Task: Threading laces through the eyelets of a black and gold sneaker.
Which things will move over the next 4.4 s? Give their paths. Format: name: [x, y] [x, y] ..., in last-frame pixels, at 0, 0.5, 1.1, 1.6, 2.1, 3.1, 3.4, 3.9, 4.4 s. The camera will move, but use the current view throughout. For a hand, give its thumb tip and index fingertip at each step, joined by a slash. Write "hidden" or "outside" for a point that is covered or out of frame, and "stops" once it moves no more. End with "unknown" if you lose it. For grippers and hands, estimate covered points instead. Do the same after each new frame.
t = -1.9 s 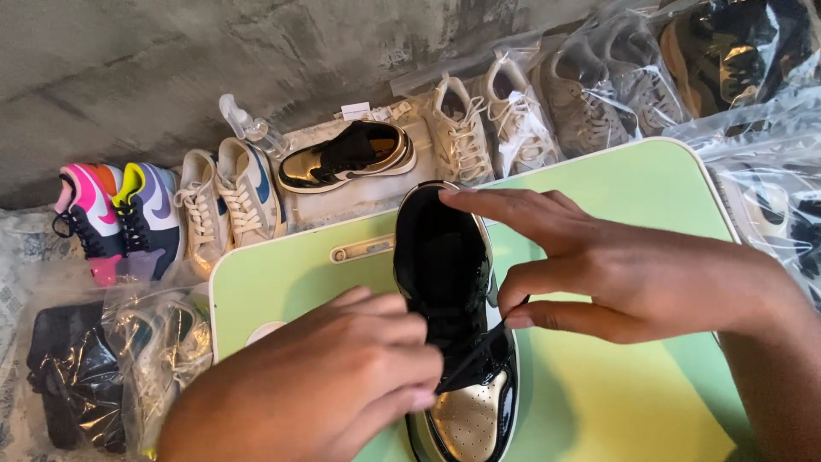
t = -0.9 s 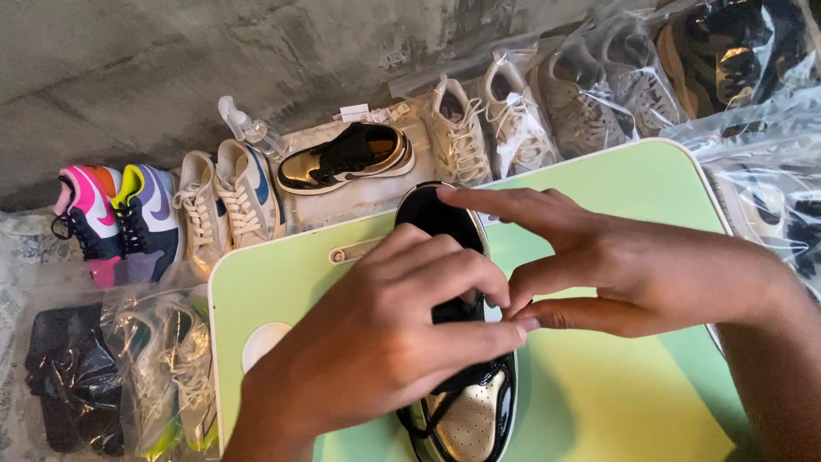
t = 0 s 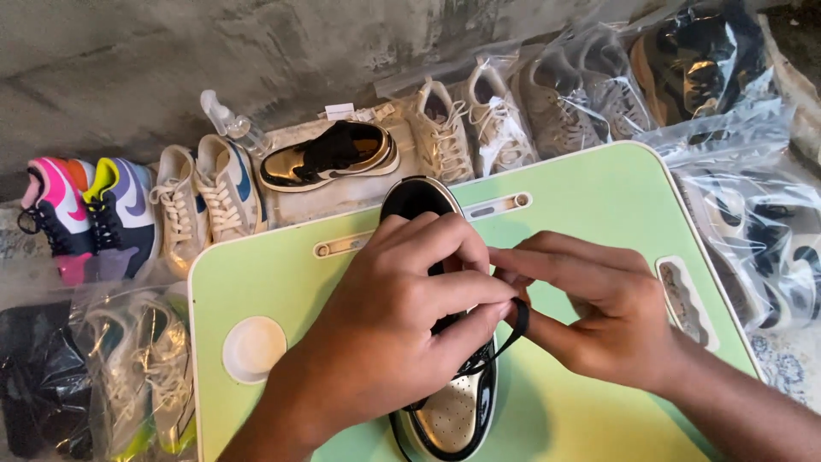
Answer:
black shoelace: [494, 349] [454, 336] [448, 332] [446, 332] [441, 333] [432, 332] [431, 331] [423, 310] [436, 330]
left hand: [508, 299]/[510, 298] [432, 284]/[437, 296] [435, 283]/[443, 286] [441, 283]/[442, 281] [424, 273]/[416, 289] [424, 288]/[423, 267] [419, 274]/[408, 278] [328, 266]/[309, 282] [425, 271]/[414, 274]
right hand: [498, 306]/[488, 256] [490, 290]/[493, 277] [471, 300]/[475, 290] [466, 294]/[465, 278] [452, 296]/[441, 280] stops

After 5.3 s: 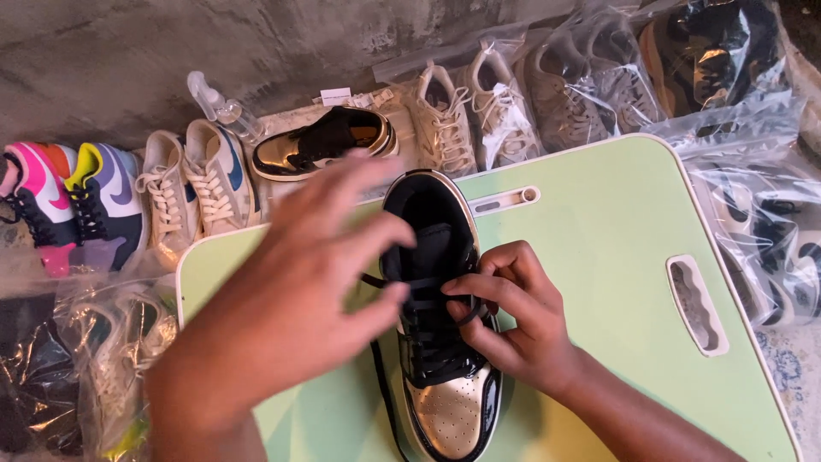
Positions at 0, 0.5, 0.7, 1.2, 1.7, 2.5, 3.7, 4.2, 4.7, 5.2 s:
black shoelace: [434, 322] [434, 321] [432, 319] [432, 317] [436, 332] [438, 336] [507, 330] [446, 334] [441, 330] [439, 329]
left hand: [405, 301]/[401, 261] [406, 295]/[386, 293] [387, 297]/[366, 297] [377, 281]/[361, 287] [436, 279]/[414, 278] [440, 303]/[398, 318] [528, 409]/[478, 409] [368, 331]/[377, 351] [363, 334]/[343, 348] [345, 358]/[327, 374]
right hand: [458, 300]/[449, 285] [456, 302]/[449, 284] [453, 301]/[446, 285] [455, 302]/[445, 284] [456, 306]/[487, 290] [452, 307]/[488, 294] [487, 339]/[483, 319] [569, 347]/[492, 358] [500, 327]/[505, 349] [566, 293]/[543, 317]

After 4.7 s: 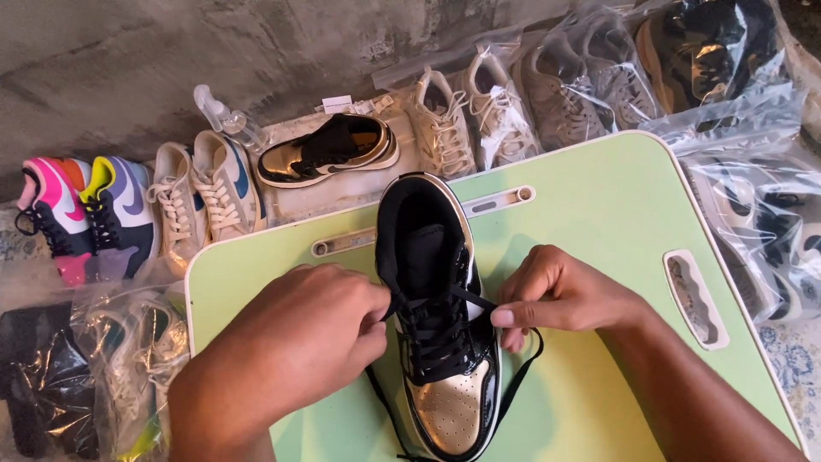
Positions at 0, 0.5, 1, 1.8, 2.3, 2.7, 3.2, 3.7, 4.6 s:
black shoelace: [439, 326] [436, 324] [435, 322] [434, 324] [446, 333] [441, 330] [449, 334] stops
left hand: [363, 331]/[344, 345] [346, 354]/[329, 370] [362, 351]/[337, 363] [393, 330]/[328, 344] [433, 315]/[398, 286] [427, 251]/[411, 250] [449, 244]/[435, 251] [443, 300]/[402, 281] [420, 377]/[406, 289]
right hand: [496, 322]/[502, 344] [556, 286]/[538, 311] [672, 202]/[586, 253] [542, 293]/[516, 281] [480, 310]/[478, 295] [480, 305]/[482, 295] [472, 327]/[500, 300] [468, 328]/[477, 301] [446, 356]/[444, 225]

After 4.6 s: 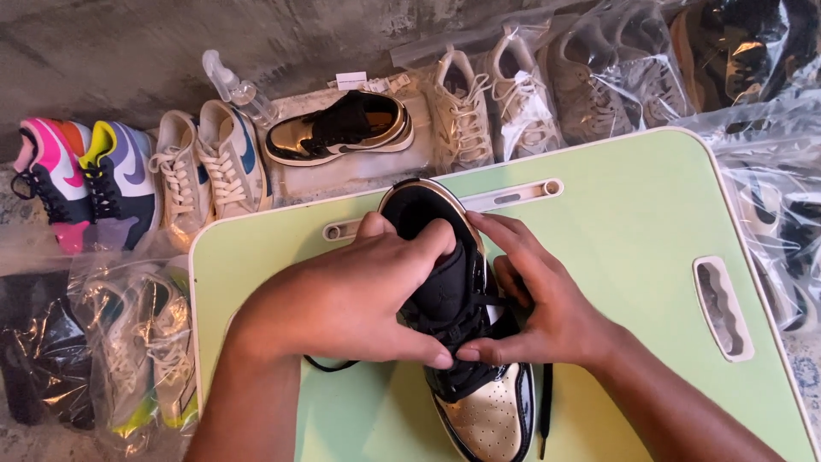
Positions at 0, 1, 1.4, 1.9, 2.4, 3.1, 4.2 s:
left hand: [441, 377]/[428, 282] [451, 306]/[450, 256] [468, 286]/[445, 260] [456, 328]/[447, 259] [479, 272]/[445, 261] [476, 304]/[459, 297] [457, 302]/[417, 290]

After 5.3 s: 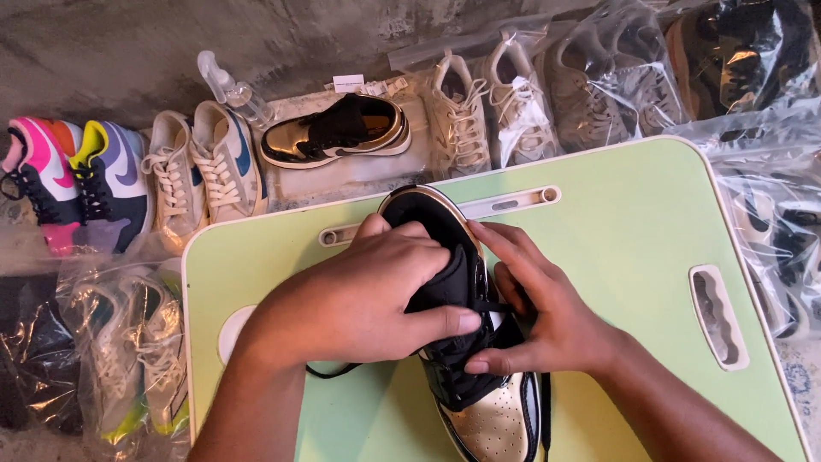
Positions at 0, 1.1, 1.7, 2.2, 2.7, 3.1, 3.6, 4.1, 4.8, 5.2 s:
black shoelace: [462, 352] [460, 349] [459, 349] [460, 351] [465, 354] [464, 348] [509, 384] [486, 345] [451, 354] [451, 348]
left hand: [469, 327]/[433, 303] [388, 327]/[432, 291] [391, 313]/[404, 293] [411, 312]/[415, 290] [432, 311]/[388, 304] [431, 304]/[377, 298] [470, 424]/[540, 318] [463, 380]/[450, 414] [282, 387]/[275, 401] [238, 449]/outside
right hand: [472, 368]/[472, 226] [472, 366]/[472, 226] [473, 367]/[473, 226] [472, 366]/[473, 227] [496, 311]/[510, 236] [512, 305]/[529, 319] [538, 452]/[537, 439] [515, 375]/[490, 316] [521, 356]/[502, 339] [520, 335]/[502, 317]

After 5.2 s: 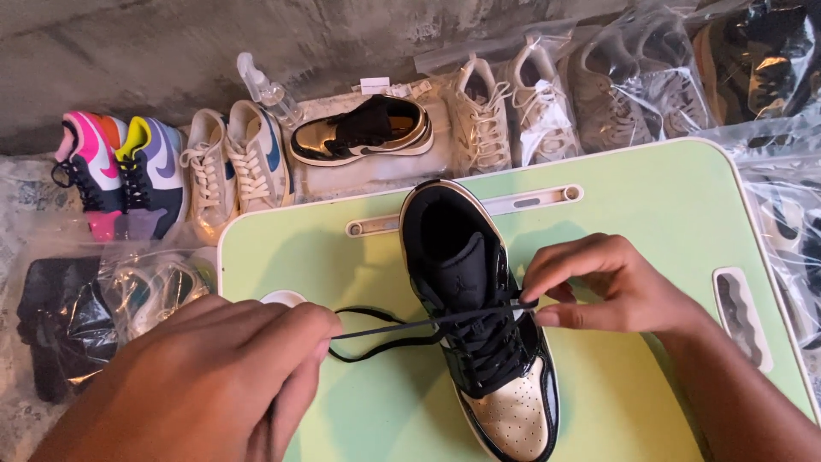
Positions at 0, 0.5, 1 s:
left hand: [274, 407]/[268, 419] [265, 352]/[278, 338] [340, 324]/[345, 327]
right hand: [539, 321]/[522, 303] [552, 304]/[535, 295] [553, 307]/[563, 308]

